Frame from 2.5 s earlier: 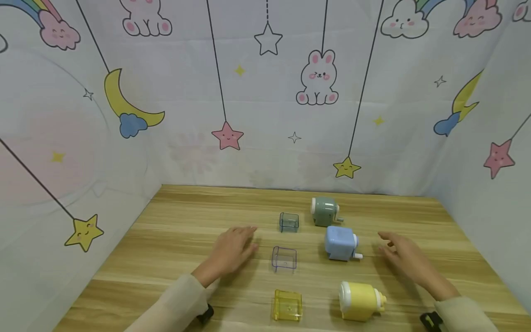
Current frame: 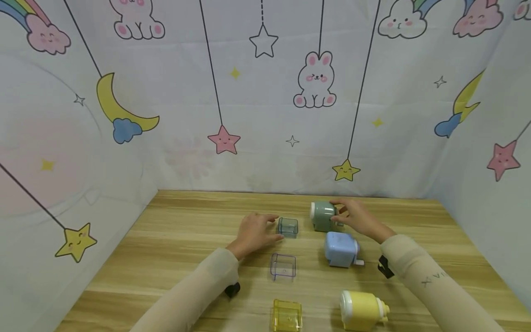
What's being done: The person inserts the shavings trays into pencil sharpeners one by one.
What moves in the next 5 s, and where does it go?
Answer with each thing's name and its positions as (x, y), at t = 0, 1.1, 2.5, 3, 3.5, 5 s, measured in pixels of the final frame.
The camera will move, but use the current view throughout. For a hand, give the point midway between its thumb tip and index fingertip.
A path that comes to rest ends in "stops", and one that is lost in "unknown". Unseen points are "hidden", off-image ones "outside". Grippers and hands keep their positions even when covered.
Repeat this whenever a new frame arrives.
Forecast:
transparent green shavings tray: (288, 228) (290, 227) (292, 222) (293, 221) (295, 220) (302, 222)
left hand: (277, 225) (281, 224) (284, 219) (285, 218) (286, 219) (294, 220)

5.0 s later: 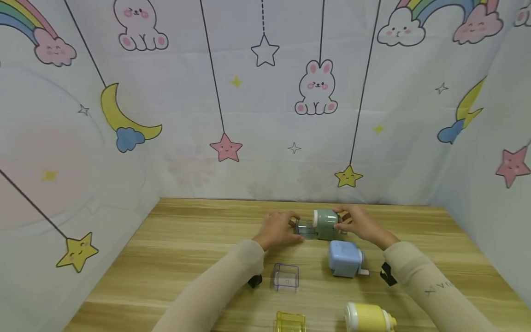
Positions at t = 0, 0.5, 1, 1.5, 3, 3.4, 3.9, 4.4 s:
left hand: (296, 227) (299, 228) (299, 227) (301, 227) (303, 227) (303, 227) (305, 227) (307, 227)

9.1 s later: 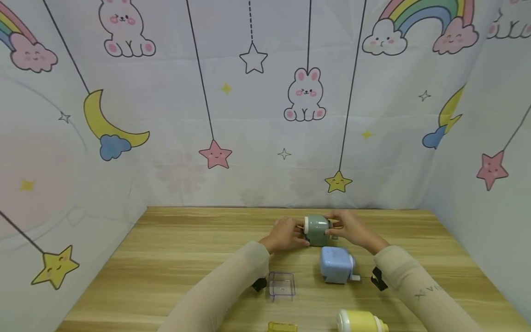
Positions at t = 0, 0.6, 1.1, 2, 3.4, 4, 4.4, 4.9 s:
left hand: (304, 234) (305, 234) (301, 234) (284, 232) (257, 266) (262, 271) (267, 274) (270, 278)
right hand: (318, 223) (319, 223) (318, 222) (339, 224) (370, 274) (356, 263) (343, 256) (338, 256)

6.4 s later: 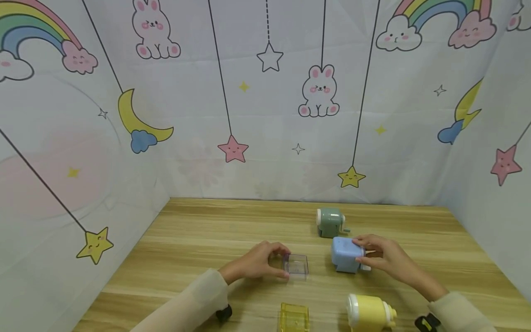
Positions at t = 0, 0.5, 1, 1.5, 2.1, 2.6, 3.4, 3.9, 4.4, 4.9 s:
clear purple-tinted shavings tray: (296, 266) (298, 263) (300, 262) (303, 260) (308, 260) (314, 261) (318, 260) (320, 259) stops
left hand: (285, 261) (286, 258) (288, 256) (291, 255) (296, 255) (303, 256) (307, 255) (308, 255) stops

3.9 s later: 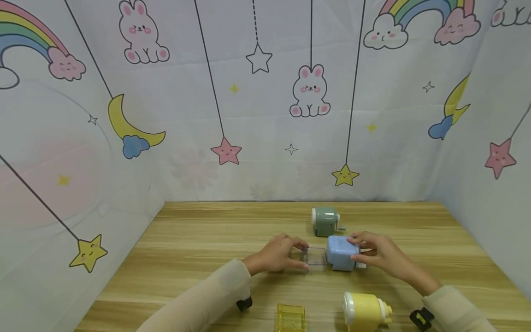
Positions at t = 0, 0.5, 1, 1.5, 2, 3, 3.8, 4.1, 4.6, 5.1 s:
clear purple-tinted shavings tray: (315, 258) (317, 258) (318, 259) (320, 259) (321, 259) (321, 256) (322, 256) stops
left hand: (303, 254) (305, 254) (307, 255) (309, 255) (309, 255) (309, 253) (312, 253) (313, 252) (317, 252) (319, 252)

